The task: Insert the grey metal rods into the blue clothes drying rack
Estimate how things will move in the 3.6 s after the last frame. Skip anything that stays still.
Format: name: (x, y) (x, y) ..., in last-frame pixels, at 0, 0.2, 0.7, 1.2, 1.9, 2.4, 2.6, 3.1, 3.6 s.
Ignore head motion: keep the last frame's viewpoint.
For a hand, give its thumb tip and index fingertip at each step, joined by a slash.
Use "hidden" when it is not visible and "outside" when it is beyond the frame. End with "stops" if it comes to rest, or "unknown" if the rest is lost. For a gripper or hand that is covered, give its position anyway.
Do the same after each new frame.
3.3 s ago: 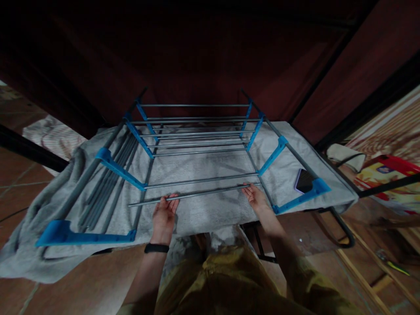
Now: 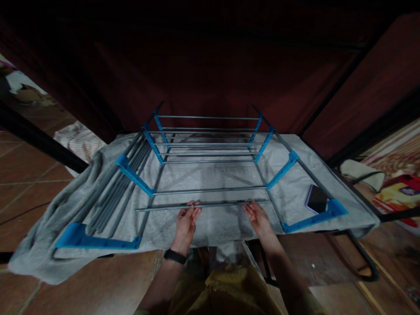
grey metal rod: (205, 205) (201, 204) (202, 204) (207, 203) (185, 182) (177, 167) (176, 163) (193, 180) (208, 195)
left hand: (194, 206)/(190, 205) (191, 206)/(187, 204) (193, 206)/(189, 205) (203, 200)/(198, 202) (214, 192)/(207, 189) (218, 200)/(211, 195) (217, 204)/(211, 196) unknown
right hand: (250, 200)/(254, 205) (254, 200)/(259, 204) (263, 201)/(267, 202) (269, 207)/(273, 207) (245, 209)/(249, 210) (224, 218)/(227, 217) (219, 220)/(221, 218) (236, 200)/(236, 200) (246, 195)/(247, 193)

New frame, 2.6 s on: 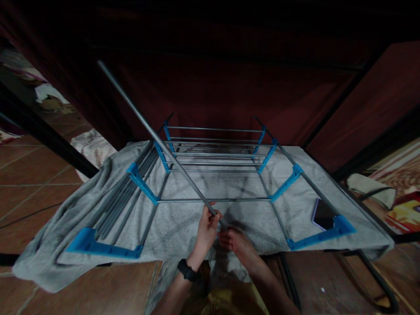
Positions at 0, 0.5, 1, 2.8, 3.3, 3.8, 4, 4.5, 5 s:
grey metal rod: (182, 171) (198, 189) (212, 205) (218, 216) (216, 217) (216, 215) (217, 215) (214, 214) (214, 213)
right hand: (223, 232)/(224, 230) (240, 212)/(240, 212) (250, 207)/(251, 204) (268, 208)/(271, 217) (268, 210)/(270, 217) (268, 211)/(270, 217) (268, 213)/(270, 217) (265, 209)/(269, 219) (264, 210)/(268, 218)

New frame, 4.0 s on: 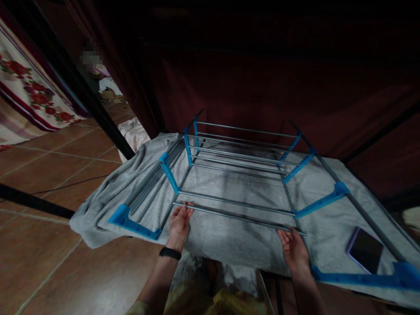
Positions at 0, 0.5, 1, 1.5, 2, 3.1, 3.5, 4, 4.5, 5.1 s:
left hand: (187, 204)/(185, 206) (196, 207)/(194, 208) (196, 207)/(194, 209) (197, 206)/(193, 210) (197, 204)/(193, 211) (208, 206)/(201, 212) (210, 207)/(205, 208) (207, 206)/(201, 211) (207, 205)/(201, 212) (205, 208)/(202, 209)
right hand: (290, 228)/(291, 233) (287, 223)/(291, 235) (287, 225)/(290, 234) (285, 225)/(290, 234) (284, 219)/(290, 227) (286, 222)/(287, 228) (286, 222)/(288, 229) (283, 222)/(289, 230) (284, 222)/(288, 230) (283, 219)/(287, 226)

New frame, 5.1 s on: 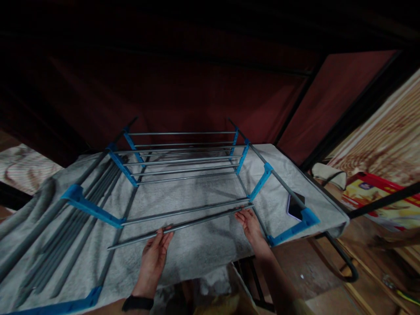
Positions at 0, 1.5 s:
right hand: (241, 209)/(246, 213) (241, 195)/(244, 198)

